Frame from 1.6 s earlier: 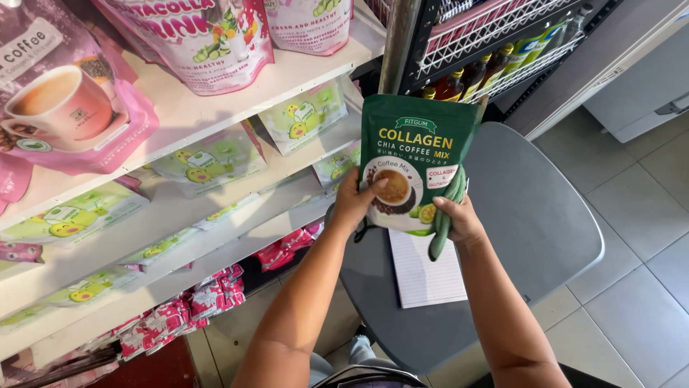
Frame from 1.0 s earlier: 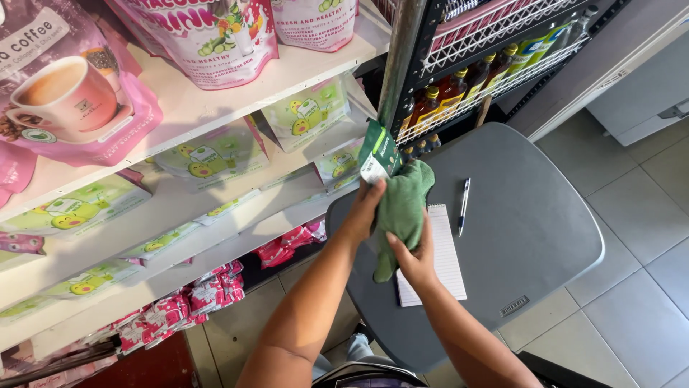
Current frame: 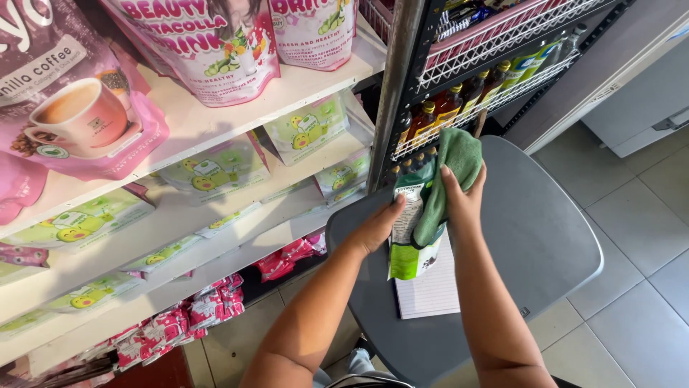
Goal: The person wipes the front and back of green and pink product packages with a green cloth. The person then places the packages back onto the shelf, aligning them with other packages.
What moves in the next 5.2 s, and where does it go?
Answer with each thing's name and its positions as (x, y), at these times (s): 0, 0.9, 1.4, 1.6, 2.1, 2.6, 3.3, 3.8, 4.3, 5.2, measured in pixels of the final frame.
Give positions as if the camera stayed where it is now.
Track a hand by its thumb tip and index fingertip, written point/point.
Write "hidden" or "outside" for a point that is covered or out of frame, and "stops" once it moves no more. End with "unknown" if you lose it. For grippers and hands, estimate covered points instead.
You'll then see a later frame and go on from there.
green collagen coffee pouch: (413, 219) (389, 164) (384, 165) (383, 159) (397, 152) (395, 158) (404, 149) (405, 153) (392, 164) (420, 165)
green cloth: (450, 181) (443, 198) (432, 201) (429, 212) (429, 235) (436, 212) (467, 205) (428, 219) (512, 168) (511, 217)
left hand: (400, 198)/(415, 200) (397, 197)/(392, 184) (392, 194)/(383, 180) (390, 187)/(383, 178) (399, 181)/(396, 172) (396, 184)/(393, 176) (402, 178)/(400, 165) (405, 182)/(402, 176) (390, 189)/(386, 181) (425, 194)/(403, 163)
right hand: (449, 170)/(481, 155) (436, 204)/(468, 193) (447, 194)/(435, 182) (443, 203)/(430, 192) (450, 218)/(434, 213) (458, 201)/(442, 189) (477, 201)/(468, 192) (437, 213)/(427, 203) (508, 185)/(537, 158) (407, 219)/(435, 185)

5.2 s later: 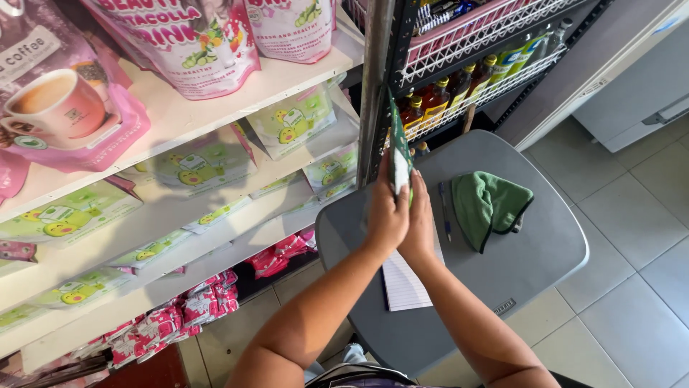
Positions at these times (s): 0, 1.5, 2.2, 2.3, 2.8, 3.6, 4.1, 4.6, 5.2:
green collagen coffee pouch: (399, 156) hidden hidden hidden hidden hidden hidden outside hidden
right hand: (389, 211)/(415, 176) outside outside outside outside outside outside outside outside

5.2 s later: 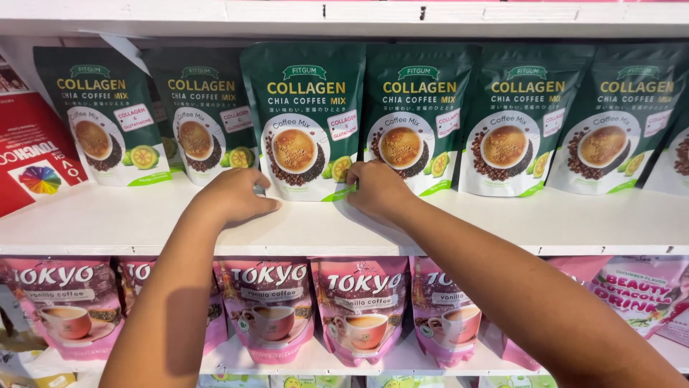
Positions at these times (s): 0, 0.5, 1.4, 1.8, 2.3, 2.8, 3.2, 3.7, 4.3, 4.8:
green collagen coffee pouch: (306, 121) (300, 148) (300, 148) hidden hidden hidden hidden hidden hidden hidden
pink beauty drink pouch: (635, 296) (635, 296) (635, 296) (635, 296) (686, 291) (658, 286) (669, 291) outside outside outside
left hand: (278, 208)/(269, 190) (353, 253)/(295, 184) outside/(652, 306) (682, 369)/(665, 322) (604, 322)/(550, 289) (600, 324)/(524, 284) (598, 325)/(528, 288) (613, 340)/(556, 314) outside/(619, 363) outside
right hand: (352, 199)/(353, 185) (370, 234)/(380, 178) outside (680, 327)/outside (638, 306)/(658, 284) (615, 310)/(620, 294) (631, 303)/(627, 299) (650, 310)/(645, 305) outside outside

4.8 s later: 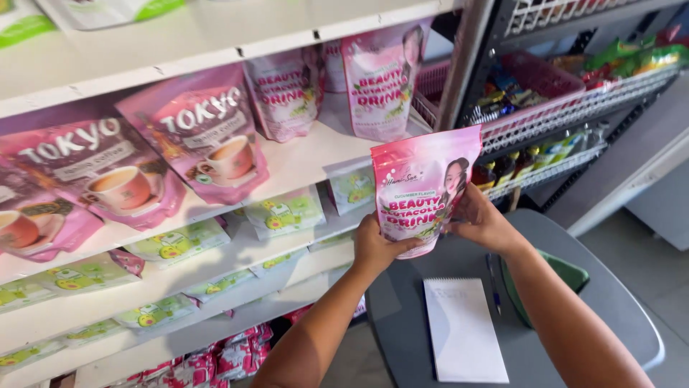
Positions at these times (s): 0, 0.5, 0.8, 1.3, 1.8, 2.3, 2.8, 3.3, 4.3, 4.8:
green cloth: (551, 280) (551, 280) (551, 280) (551, 280) (536, 283) (527, 297) (527, 297) (527, 297) (512, 303) (487, 300)
pink beauty drink pouch: (422, 192) (478, 214) (489, 214) (476, 219) (507, 215) (544, 219) (563, 214) (558, 214) (559, 208) (559, 208)
white spiral notepad: (464, 329) (464, 329) (464, 329) (464, 329) (464, 329) (464, 329) (464, 329) (464, 329) (463, 330) (440, 332)
left hand: (419, 244)/(394, 217) (462, 257)/(448, 237) (464, 252)/(455, 230) (460, 251)/(453, 234) (480, 242)/(475, 222) (505, 244)/(507, 224) (517, 238)/(512, 210) (510, 247)/(501, 210) (476, 309)/(480, 274) (446, 317)/(453, 286)
right hand: (446, 225)/(446, 184) (481, 244)/(490, 212) (494, 240)/(499, 217) (516, 248)/(531, 229) (499, 283)/(512, 263) (533, 243)/(540, 232) (549, 234)/(561, 228) (542, 243)/(560, 232) (497, 306)/(513, 285) (472, 309)/(496, 287)

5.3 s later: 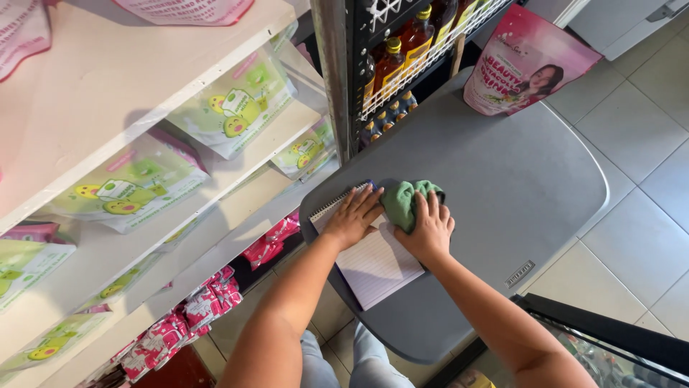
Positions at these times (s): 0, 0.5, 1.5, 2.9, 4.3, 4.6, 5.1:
pink beauty drink pouch: (183, 11) (183, 11) outside (444, 63) (563, 143) (556, 137) (564, 137)
left hand: (375, 229)/(383, 204) (351, 192)/(351, 176) outside (398, 144)/(369, 95) (523, 181)/(527, 138) (523, 176)/(522, 132) (522, 179)/(522, 132)
right hand: (395, 231)/(419, 192) (379, 148)/(394, 114) outside (439, 143)/(459, 68) (544, 168)/(578, 158) (540, 166)/(574, 154) (541, 169)/(582, 159)

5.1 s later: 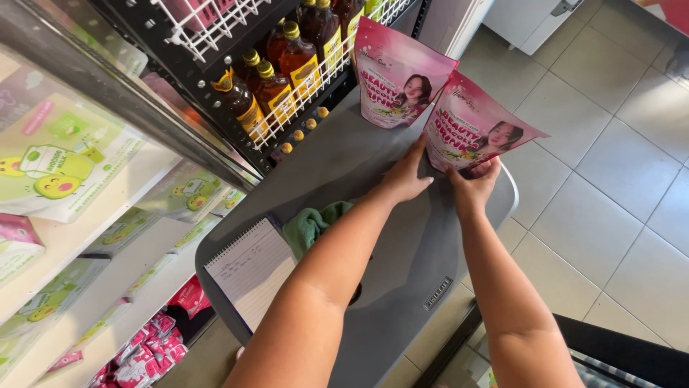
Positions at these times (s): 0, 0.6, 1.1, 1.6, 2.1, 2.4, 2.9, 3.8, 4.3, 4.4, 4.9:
pink beauty drink pouch: (474, 127) (485, 113) stops
pink beauty drink pouch: outside outside outside outside outside outside outside (266, 133) (390, 140) (392, 140) (394, 132)
left hand: (432, 178)/(420, 132) (378, 214)/(374, 157) (41, 260)/outside outside outside outside outside (235, 211)/(180, 188) (367, 173)/(333, 137) (371, 168)/(339, 133) (378, 153)/(350, 114)
right hand: (446, 166)/(481, 150) (382, 175)/(418, 161) (58, 183)/(48, 122) outside outside outside outside (265, 214)/(271, 162) (382, 179)/(399, 161) (386, 176)/(403, 160) (391, 161)/(406, 148)

